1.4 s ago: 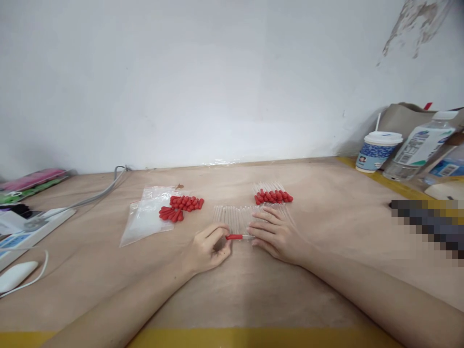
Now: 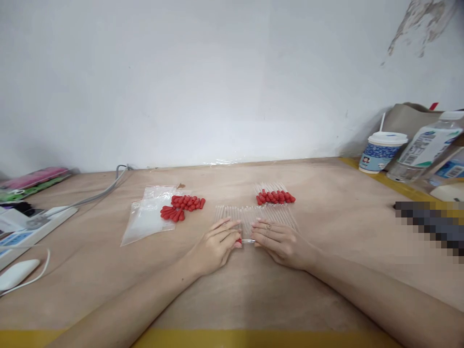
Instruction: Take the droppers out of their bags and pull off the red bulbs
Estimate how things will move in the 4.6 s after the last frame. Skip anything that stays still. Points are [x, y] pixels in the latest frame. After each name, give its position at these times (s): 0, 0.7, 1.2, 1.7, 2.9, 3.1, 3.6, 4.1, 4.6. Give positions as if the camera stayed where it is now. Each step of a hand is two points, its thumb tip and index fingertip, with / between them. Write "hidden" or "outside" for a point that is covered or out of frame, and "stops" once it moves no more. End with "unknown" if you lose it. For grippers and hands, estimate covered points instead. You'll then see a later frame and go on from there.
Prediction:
red rubber bulb: [238, 241] [167, 206] hidden hidden hidden hidden hidden hidden hidden
clear glass dropper tube: [251, 242] [279, 220] hidden hidden hidden hidden hidden hidden hidden
red rubber bulb: hidden hidden hidden [260, 196] [239, 234] [240, 235] [241, 236] [240, 239] [216, 221]
clear glass dropper tube: hidden hidden hidden hidden [255, 233] [253, 235] [253, 237] [252, 240] [272, 220]
left hand: [240, 244]/[244, 242] [173, 204]/[168, 207] [205, 207]/[200, 211] [268, 202]/[258, 199] [235, 240]/[238, 227] [244, 242]/[248, 229] [242, 240]/[247, 236] [240, 243]/[245, 241] [215, 224]/[220, 220]
right hand: [260, 245]/[250, 239] [280, 213]/[274, 212] [268, 221]/[267, 217] [263, 228]/[266, 216] [257, 235]/[252, 230] [254, 237]/[248, 232] [256, 239]/[249, 238] [259, 242]/[250, 238] [273, 222]/[264, 214]

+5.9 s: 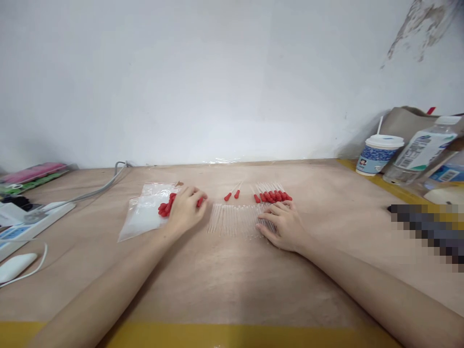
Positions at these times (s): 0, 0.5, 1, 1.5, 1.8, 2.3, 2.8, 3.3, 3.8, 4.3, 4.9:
red rubber bulb: [228, 196] [229, 195] [222, 194] [233, 218] [235, 221] [237, 223] [236, 226] [234, 230] [171, 183] [166, 201] hidden
clear glass dropper tube: [236, 188] [236, 186] [231, 185] [248, 214] [249, 220] [247, 223] [247, 228] [247, 230] [254, 203] [254, 223] hidden
left hand: [207, 199]/[206, 199] [233, 198]/[224, 201] [222, 198]/[218, 200] [232, 219]/[229, 218] [238, 225]/[240, 216] [241, 226]/[246, 219] [238, 230]/[243, 228] [236, 234]/[241, 231] [172, 189]/[175, 184] [167, 198]/[162, 203] [226, 196]/[222, 196]
right hand: [260, 225]/[260, 220] [280, 261]/[261, 217] [268, 231]/[260, 214] [253, 219]/[248, 207] [254, 221]/[248, 217] [250, 224]/[243, 221] [252, 229]/[246, 228] [257, 232]/[247, 230] [261, 209]/[254, 203] [252, 223]/[254, 218] [257, 222]/[252, 217]

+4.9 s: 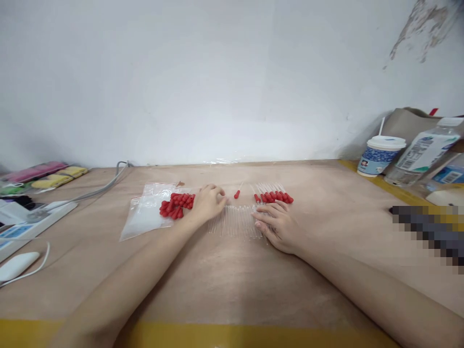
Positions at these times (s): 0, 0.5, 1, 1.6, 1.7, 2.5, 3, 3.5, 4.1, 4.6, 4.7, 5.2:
red rubber bulb: [237, 194] [232, 188] [218, 214] [235, 225] [238, 226] [239, 231] [236, 232] [178, 195] [174, 204] hidden hidden hidden
clear glass dropper tube: [241, 185] [241, 178] [237, 203] [247, 224] [247, 226] [248, 231] [247, 232] [261, 210] [255, 222] hidden hidden hidden
left hand: [227, 197]/[223, 196] [233, 190]/[229, 193] [220, 216]/[217, 215] [238, 228]/[242, 218] [240, 229]/[245, 220] [240, 234]/[245, 231] [237, 236]/[243, 234] [180, 198]/[185, 194] [179, 208]/[174, 210] [234, 205]/[232, 206] [243, 201]/[240, 202] [260, 196]/[253, 200]
right hand: [258, 223]/[252, 218] [258, 247]/[250, 220] [254, 237]/[254, 201] [252, 226]/[245, 224] [251, 228]/[244, 224] [251, 233]/[245, 234] [256, 236]/[246, 234] [266, 212]/[258, 205] [254, 219]/[254, 217] [255, 226]/[257, 222] [258, 227]/[260, 226] [261, 226]/[265, 231]

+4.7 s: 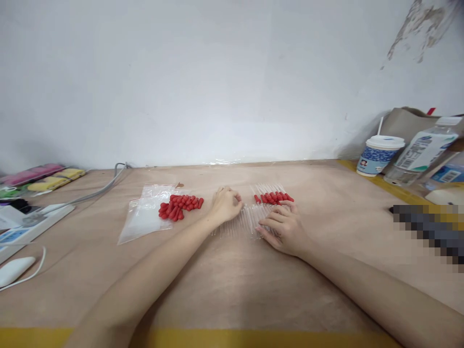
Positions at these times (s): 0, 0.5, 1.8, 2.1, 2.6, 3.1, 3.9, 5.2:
red rubber bulb: [257, 199] [256, 200] [237, 231] [239, 232] [238, 235] [219, 219] [183, 213] hidden
clear glass dropper tube: [254, 189] [256, 189] [249, 230] [249, 231] [247, 235] [252, 214] [254, 222] hidden
left hand: [243, 202]/[241, 203] [260, 197]/[253, 200] [241, 235]/[246, 226] [241, 235]/[246, 229] [238, 237]/[245, 234] [217, 220]/[220, 215] [189, 217]/[185, 218] [266, 190]/[260, 196]
right hand: [259, 228]/[261, 228] [261, 227]/[266, 232] [250, 232]/[242, 226] [249, 234]/[242, 232] [251, 238]/[244, 237] [260, 218]/[253, 212] [256, 217]/[256, 220] [255, 236]/[258, 240]

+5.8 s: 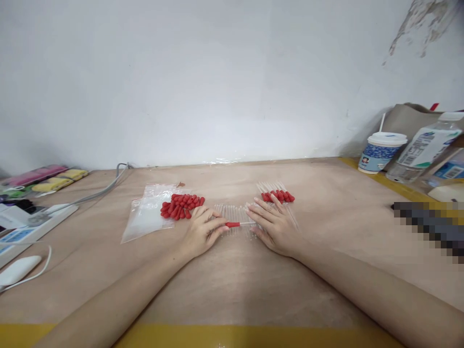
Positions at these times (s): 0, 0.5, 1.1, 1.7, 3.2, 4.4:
clear glass dropper tube: hidden hidden hidden hidden [260, 189] [249, 195]
left hand: [226, 227]/[228, 223] [242, 231]/[247, 224] [238, 234]/[246, 231] [225, 228]/[228, 226] [248, 246]/[238, 207] [226, 217]/[233, 205]
right hand: [254, 227]/[245, 213] [252, 231]/[243, 225] [251, 235]/[245, 234] [261, 230]/[251, 228] [244, 231]/[245, 221] [270, 201]/[263, 199]

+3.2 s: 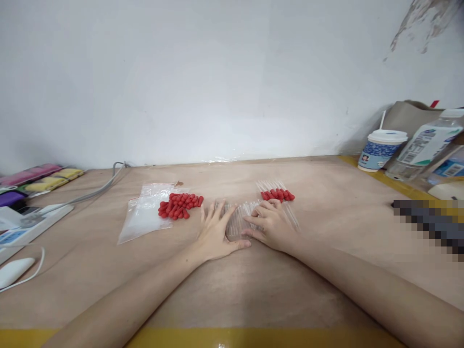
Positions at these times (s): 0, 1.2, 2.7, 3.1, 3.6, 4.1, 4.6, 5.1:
clear glass dropper tube: [260, 188] [248, 194] hidden hidden hidden hidden hidden hidden
glass dropper with red bulb: hidden hidden hidden [296, 198] [292, 205] stops
red rubber bulb: hidden hidden hidden hidden [291, 197] [292, 196] [288, 185] [249, 224]
clear glass dropper tube: hidden hidden hidden hidden [283, 187] [283, 187] [276, 170] [235, 225]
left hand: [247, 246]/[237, 206] [225, 216]/[232, 204] [203, 215]/[214, 205] [202, 216]/[209, 215] [217, 224]/[216, 218] [206, 213]/[210, 208] [211, 215]/[214, 208] [232, 227]/[238, 221]
right hand: [243, 231]/[244, 221] [269, 200]/[262, 198] [274, 204]/[270, 203] [301, 201]/[302, 195] [294, 203]/[297, 202] [291, 195]/[293, 199] [291, 192]/[291, 191] [260, 225]/[255, 226]

